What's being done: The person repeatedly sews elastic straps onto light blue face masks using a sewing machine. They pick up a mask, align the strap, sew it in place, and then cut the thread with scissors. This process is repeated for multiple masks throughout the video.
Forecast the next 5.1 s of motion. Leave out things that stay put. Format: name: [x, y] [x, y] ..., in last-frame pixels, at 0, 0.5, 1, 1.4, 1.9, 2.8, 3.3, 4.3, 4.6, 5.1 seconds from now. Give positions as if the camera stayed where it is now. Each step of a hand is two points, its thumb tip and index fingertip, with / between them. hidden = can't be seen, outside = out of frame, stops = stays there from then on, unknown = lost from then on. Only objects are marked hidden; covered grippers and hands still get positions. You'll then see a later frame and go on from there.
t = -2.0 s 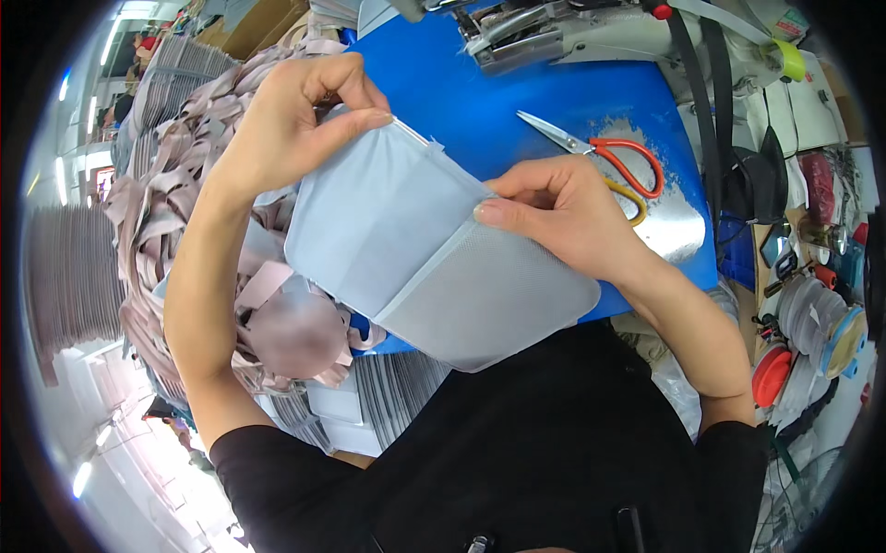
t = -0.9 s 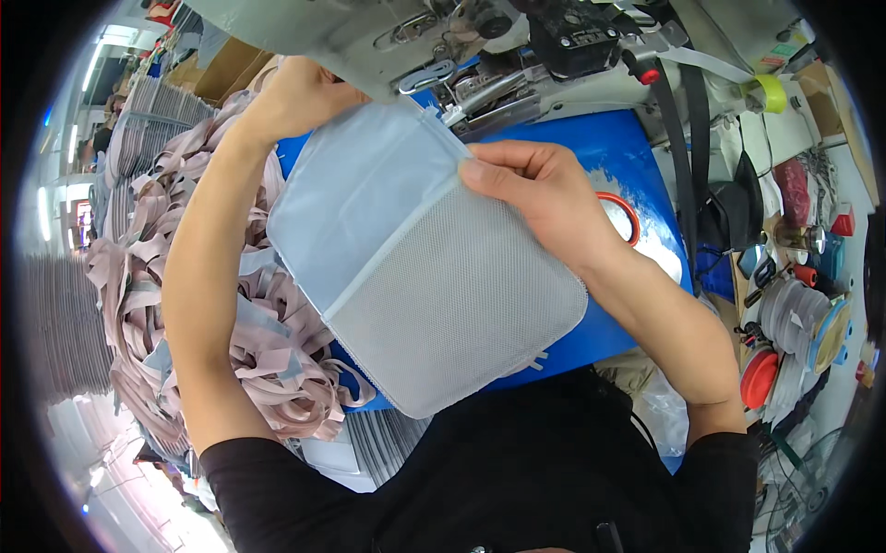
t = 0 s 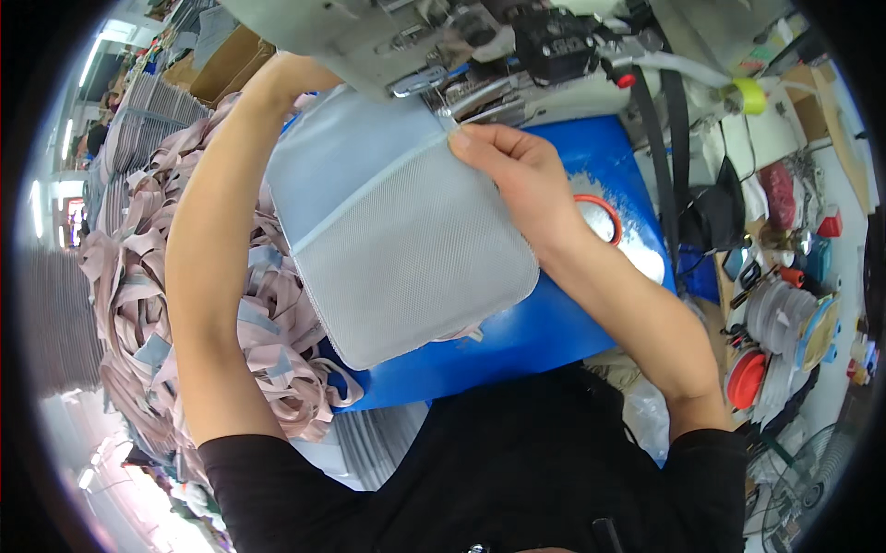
light blue mesh-pocket panel with pink back: [399, 221] [416, 176] [398, 171] [406, 163] [379, 165] [385, 104] [291, 139] [401, 181] [402, 190] [351, 125]
pink fabric strap loop: [464, 333] [481, 283] [484, 284] [485, 305] [487, 312] [461, 245] [466, 235] [488, 244] [505, 279] [480, 228]
left hand: [395, 53]/[399, 18] [423, 258]/[438, 168] [347, 271]/[426, 204] [340, 266]/[414, 199] [364, 263]/[454, 213] [330, 160]/[416, 125] [385, 189]/[429, 131] [375, 273]/[419, 216] [371, 281]/[450, 225] [338, 204]/[437, 153]
right hand: [455, 138]/[446, 145] [477, 131]/[460, 128] [512, 236]/[489, 215] [470, 210]/[458, 178] [486, 218]/[463, 184] [459, 155]/[441, 147] [458, 159]/[437, 144] [497, 230]/[472, 228] [492, 230]/[471, 225] [459, 158]/[441, 156]

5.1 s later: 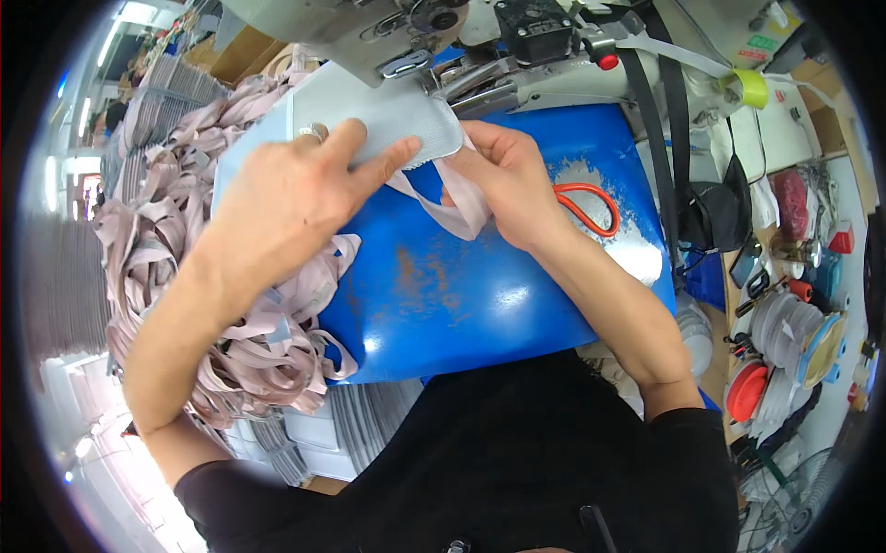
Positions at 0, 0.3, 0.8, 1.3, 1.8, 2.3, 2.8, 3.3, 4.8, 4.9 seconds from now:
light blue mesh-pocket panel with pink back: [339, 113] [340, 81] [338, 186] [424, 220] [382, 163] [389, 98] [352, 103] [395, 177] stops
pink fabric strap loop: [464, 210] [454, 194] [441, 105] [461, 147] [472, 241] [452, 191] [472, 212] [483, 194] [464, 228] [471, 239]
left hand: [326, 187]/[417, 138] [326, 150]/[399, 109] [445, 166]/[444, 140] [442, 320]/[484, 275] [391, 256]/[458, 201] [350, 144]/[416, 112] [401, 148]/[427, 106] [470, 265]/[471, 186] [411, 236]/[414, 200] [427, 238]/[440, 204]
right hand: [442, 143]/[428, 142] [437, 132]/[424, 126] [442, 129]/[424, 126] [458, 167]/[432, 160] [465, 170]/[440, 160] [440, 133]/[425, 126] [442, 127]/[429, 123] [483, 210]/[474, 166] [459, 155]/[454, 117] [475, 157]/[467, 107]

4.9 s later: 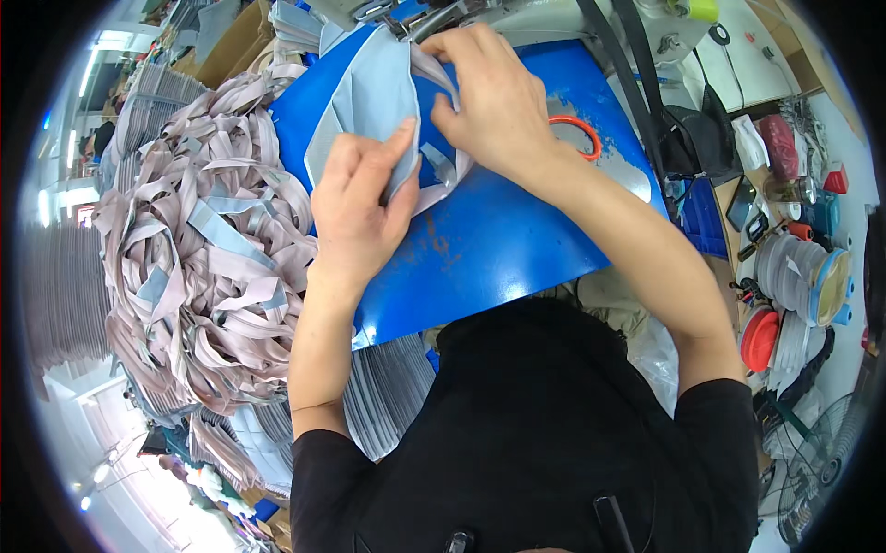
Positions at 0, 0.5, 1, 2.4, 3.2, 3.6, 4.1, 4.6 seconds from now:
light blue mesh-pocket panel with pink back: [367, 108] [374, 109] [338, 65] [365, 185] [431, 169] [424, 174] [401, 145] [377, 158]
pink fabric strap loop: [450, 166] [463, 175] [415, 105] [409, 64] [434, 86] hidden hidden hidden
left hand: [406, 165]/[413, 123] [433, 170]/[459, 127] [391, 98]/[416, 59] [382, 90]/[394, 56] [415, 95]/[418, 60] [415, 119]/[431, 73] [330, 146]/[303, 118] [293, 180]/[275, 150]
right hand: [445, 91]/[432, 46] [464, 152]/[452, 140] [415, 77]/[408, 77] [410, 68]/[411, 70] [440, 100]/[438, 90] [441, 98]/[427, 98] [418, 63]/[404, 71] outside/[512, 14]

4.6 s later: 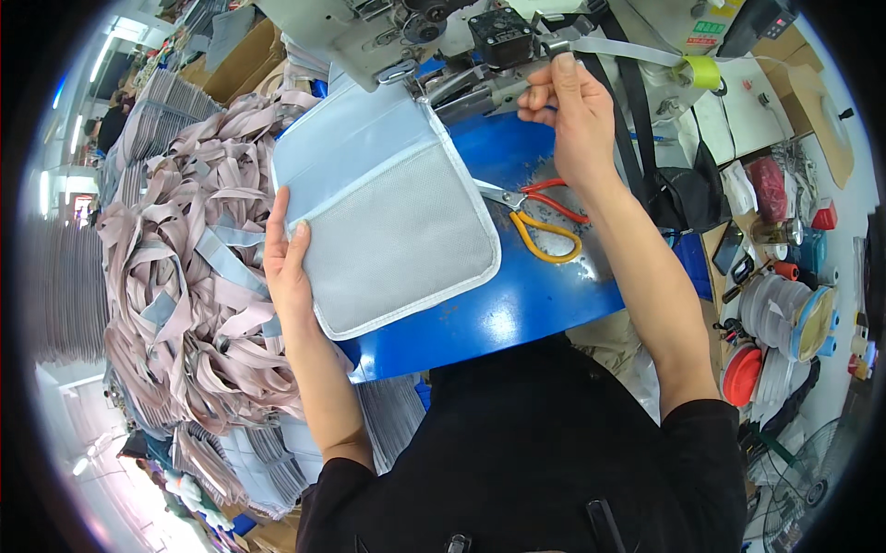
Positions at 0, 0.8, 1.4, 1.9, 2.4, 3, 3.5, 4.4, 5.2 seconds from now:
light blue mesh-pocket panel with pink back: [385, 207] [374, 198] [337, 140] [348, 138] [325, 190] [336, 189] [439, 247] [443, 289] [432, 299]
scissors with red and yellow handles: [533, 210] [533, 210] [533, 210] [533, 210] [533, 210] [440, 205] [468, 200] [507, 193] [568, 184]
left hand: [304, 223]/[286, 189] [287, 209]/[278, 175] [256, 140]/[255, 125] [301, 171]/[298, 157] [303, 234]/[293, 221] [304, 226]/[297, 213] [373, 374]/[391, 333] [440, 276]/[411, 281] [315, 445]/[296, 441]
right hand: [563, 59]/[525, 79] [441, 145]/[416, 137] [565, 74]/[562, 53] unknown

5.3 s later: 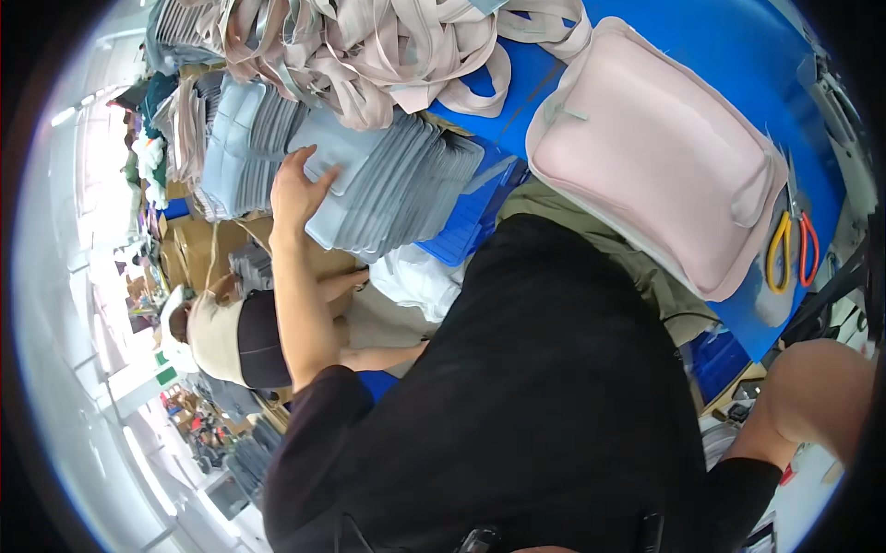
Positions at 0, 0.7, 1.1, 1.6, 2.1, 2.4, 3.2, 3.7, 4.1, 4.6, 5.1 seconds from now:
light blue mesh-pocket panel with pink back: [653, 159] [653, 159] [653, 159] [653, 159] [678, 67] [712, 100] [715, 113] [752, 103] hidden hidden hidden
plain light blue fabric panel: [339, 155] [342, 159] [505, 155] [674, 229] [670, 164] [707, 177] [718, 188] [757, 166] [749, 105] [748, 83] [742, 76]
left hand: [332, 169]/[313, 146] [278, 235]/[297, 182] [568, 426]/[636, 378] [628, 82]/[606, 90] [628, 33]/[625, 30] [651, 49]/[653, 30] [687, 69]/[670, 46] [714, 6]/outside unknown
right hand: [740, 476]/[633, 319] [851, 317]/[820, 159] [563, 241]/[527, 190] [725, 171]/[730, 204] [720, 117]/[722, 119] [761, 172]/[771, 173] [766, 202]/[800, 221] [791, 181]/[799, 196] [797, 139]/[781, 148] [822, 115]/[799, 107] [824, 106]/[802, 97]

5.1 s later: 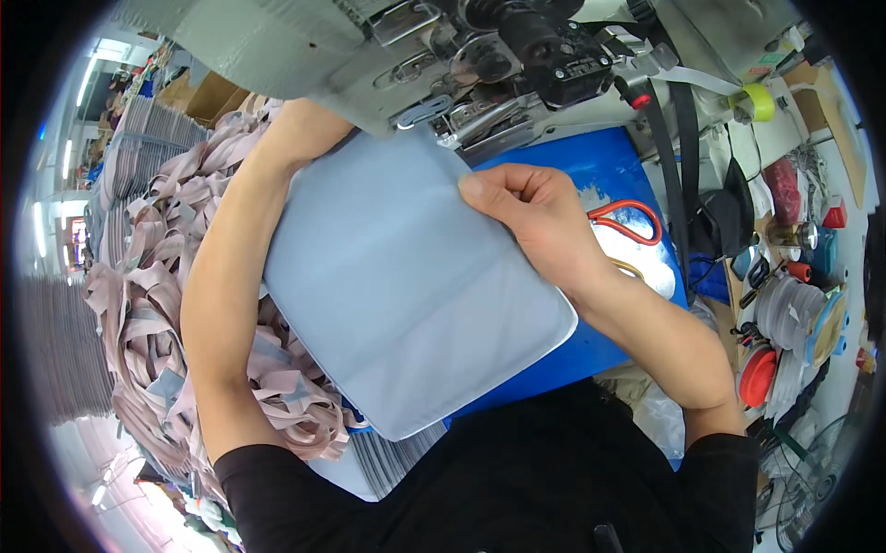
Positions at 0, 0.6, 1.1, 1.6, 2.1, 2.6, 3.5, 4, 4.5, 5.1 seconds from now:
light blue mesh-pocket panel with pink back: hidden hidden [491, 313] [455, 281] [427, 255] [405, 235] [392, 248] [431, 282] [406, 292] [463, 287]
plain light blue fabric panel: [413, 283] [400, 253] [397, 198] [384, 197] [341, 163] [325, 147] [328, 163] [325, 168] [372, 150] [297, 198]
left hand: [380, 97]/[386, 66] [383, 79]/[395, 50] [464, 247]/[449, 219] [462, 235]/[471, 234] [435, 179]/[445, 171] [421, 195]/[413, 179] [427, 275]/[435, 263] [427, 215]/[407, 168] [297, 189]/[394, 139] [372, 245]/[418, 167]
right hand: [464, 186]/[455, 201] [470, 184]/[458, 189] [476, 169]/[468, 166] [469, 209]/[465, 211] [450, 162]/[447, 163] [459, 146]/[460, 145] [437, 170]/[438, 171] [436, 182]/[432, 171] [453, 184]/[441, 166] [456, 177]/[443, 157]

